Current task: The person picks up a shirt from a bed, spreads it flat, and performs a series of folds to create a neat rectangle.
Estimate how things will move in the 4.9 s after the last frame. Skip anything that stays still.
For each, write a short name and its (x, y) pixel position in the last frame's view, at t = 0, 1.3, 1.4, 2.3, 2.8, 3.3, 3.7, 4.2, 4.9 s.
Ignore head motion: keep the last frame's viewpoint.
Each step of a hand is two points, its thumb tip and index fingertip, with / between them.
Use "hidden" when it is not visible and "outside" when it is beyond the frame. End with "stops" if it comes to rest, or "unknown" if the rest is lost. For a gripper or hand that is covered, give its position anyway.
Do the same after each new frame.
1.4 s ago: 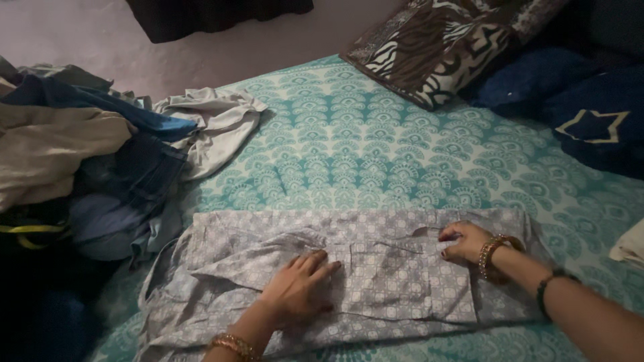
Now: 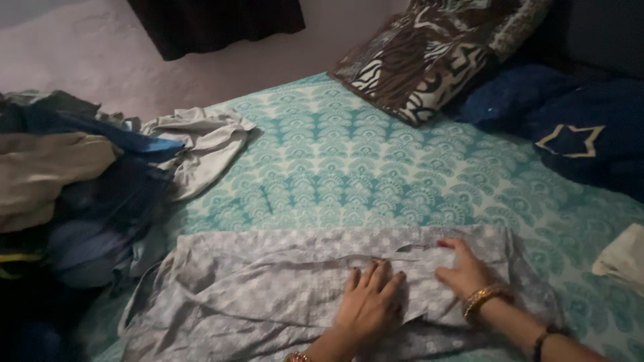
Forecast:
lavender patterned button-up shirt: (337, 297) (324, 291) (325, 290) (302, 292) (286, 291) (281, 291) (281, 291) (284, 298) (283, 298)
left hand: (399, 311)/(399, 275) (411, 312)/(415, 289) (416, 310)/(427, 287) (410, 267)/(407, 261) (366, 280)/(391, 285) (333, 296)/(327, 287) (404, 331)/(411, 317) (435, 360)/(438, 349) (423, 350)/(442, 341)
right hand: (436, 272)/(442, 242) (497, 257)/(516, 239) (502, 262)/(527, 250) (430, 242)/(416, 250) (407, 309)/(388, 271) (386, 310)/(374, 277) (410, 237)/(396, 227) (414, 232)/(409, 227) (410, 232)/(424, 221)

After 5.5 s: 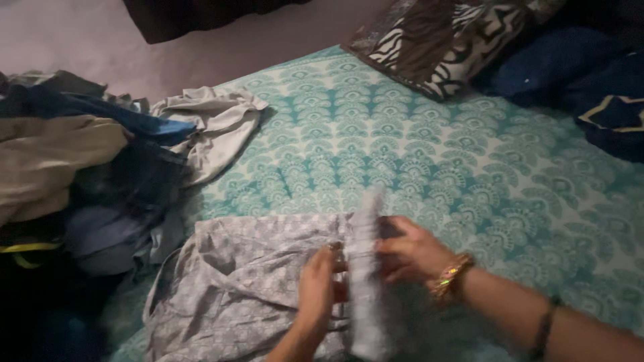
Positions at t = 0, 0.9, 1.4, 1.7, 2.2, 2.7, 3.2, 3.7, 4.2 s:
lavender patterned button-up shirt: (277, 287) (266, 282) (269, 301) (259, 301) (264, 312) (270, 297) (274, 296) (303, 280) (331, 285)
left hand: (331, 260)/(337, 253) (290, 298)/(273, 278) (275, 299)/(267, 275) (263, 313)/(259, 288) (199, 350)/(183, 328) (183, 349)/(151, 345) (188, 347)/(180, 318) (253, 323)/(247, 278) (358, 346)/(365, 318)
right hand: (377, 244)/(376, 227) (315, 338)/(294, 307) (306, 305)/(297, 277) (304, 297)/(292, 269) (257, 254)/(254, 240) (204, 234)/(188, 222) (218, 250)/(201, 241) (274, 188)/(271, 187) (372, 216)/(365, 209)

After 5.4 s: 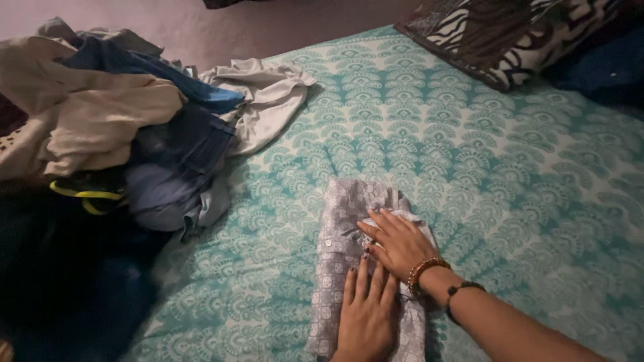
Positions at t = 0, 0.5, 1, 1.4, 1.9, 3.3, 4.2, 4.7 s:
lavender patterned button-up shirt: (367, 271) (372, 270) (373, 265) (374, 259) (374, 263) (371, 261) (403, 254) (444, 261)
left hand: (396, 304)/(389, 271) (366, 291)/(354, 261) (354, 261)/(347, 237) (356, 252)/(350, 228) (366, 252)/(368, 238) (323, 234)/(305, 228) (396, 308)/(391, 284) (403, 281)/(409, 281)
right hand: (366, 246)/(358, 219) (372, 290)/(365, 249) (389, 243)/(374, 226) (394, 230)/(384, 228) (397, 248)/(379, 240) (409, 239)/(434, 209) (435, 207)/(434, 176) (462, 201)/(459, 177)

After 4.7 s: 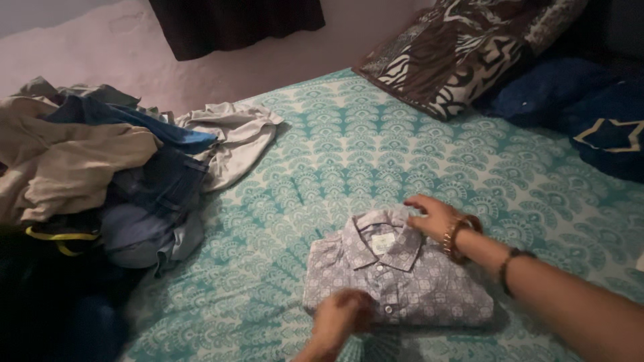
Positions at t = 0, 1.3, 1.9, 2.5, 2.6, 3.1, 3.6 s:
lavender patterned button-up shirt: (392, 277) (446, 225) outside outside outside outside outside
left hand: (358, 298)/(365, 298) (382, 209)/(381, 189) (606, 139)/(595, 112) outside outside outside outside
right hand: (403, 221)/(400, 201) (512, 212)/(516, 195) outside outside outside outside outside

